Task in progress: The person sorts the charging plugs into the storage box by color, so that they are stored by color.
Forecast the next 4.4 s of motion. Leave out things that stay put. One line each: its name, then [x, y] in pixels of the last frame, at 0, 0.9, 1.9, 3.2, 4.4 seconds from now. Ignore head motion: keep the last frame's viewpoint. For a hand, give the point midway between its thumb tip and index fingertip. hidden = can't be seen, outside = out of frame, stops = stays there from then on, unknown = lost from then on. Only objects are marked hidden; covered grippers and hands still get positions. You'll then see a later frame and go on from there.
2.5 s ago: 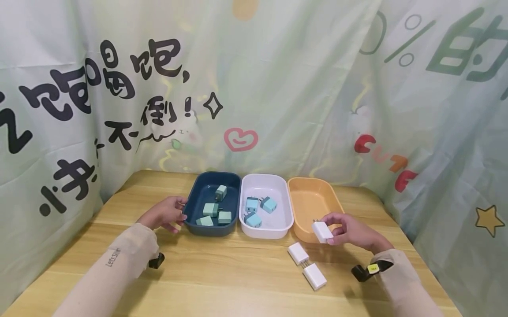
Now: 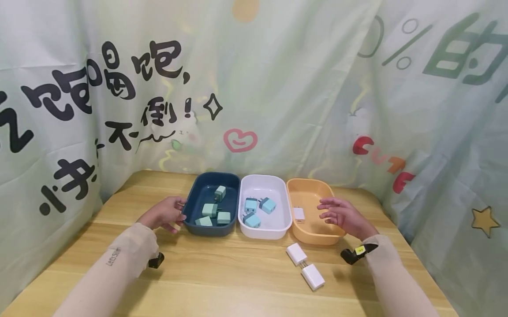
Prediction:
white charging plug: [313, 277] [313, 277] [313, 277] [320, 231] [315, 211]
right hand: [329, 206] [326, 266] [322, 280] [326, 234] [322, 215]

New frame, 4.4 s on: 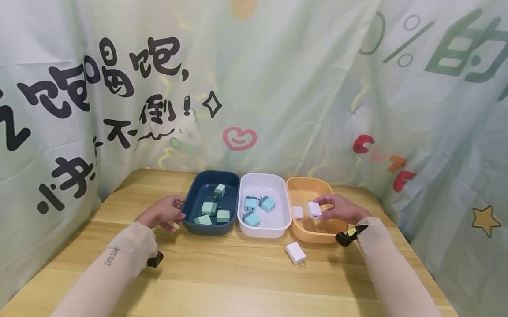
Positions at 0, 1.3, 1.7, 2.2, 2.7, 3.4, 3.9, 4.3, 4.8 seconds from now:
right hand: [322, 214] [324, 208] [325, 212] [322, 220] [316, 233] [304, 253] [301, 257] stops

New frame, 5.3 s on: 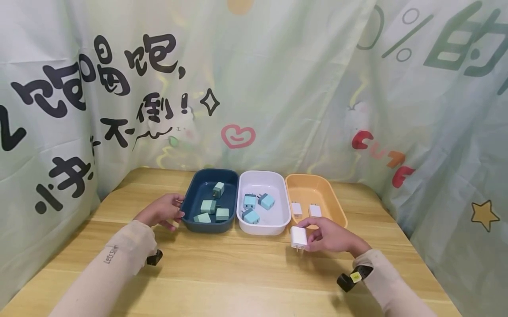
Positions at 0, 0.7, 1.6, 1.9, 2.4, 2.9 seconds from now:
white charging plug: [298, 237] [302, 219] [303, 207] [303, 203] [304, 199] [304, 197]
right hand: [306, 241] [309, 223] [310, 210] [310, 207] [310, 202] [310, 199]

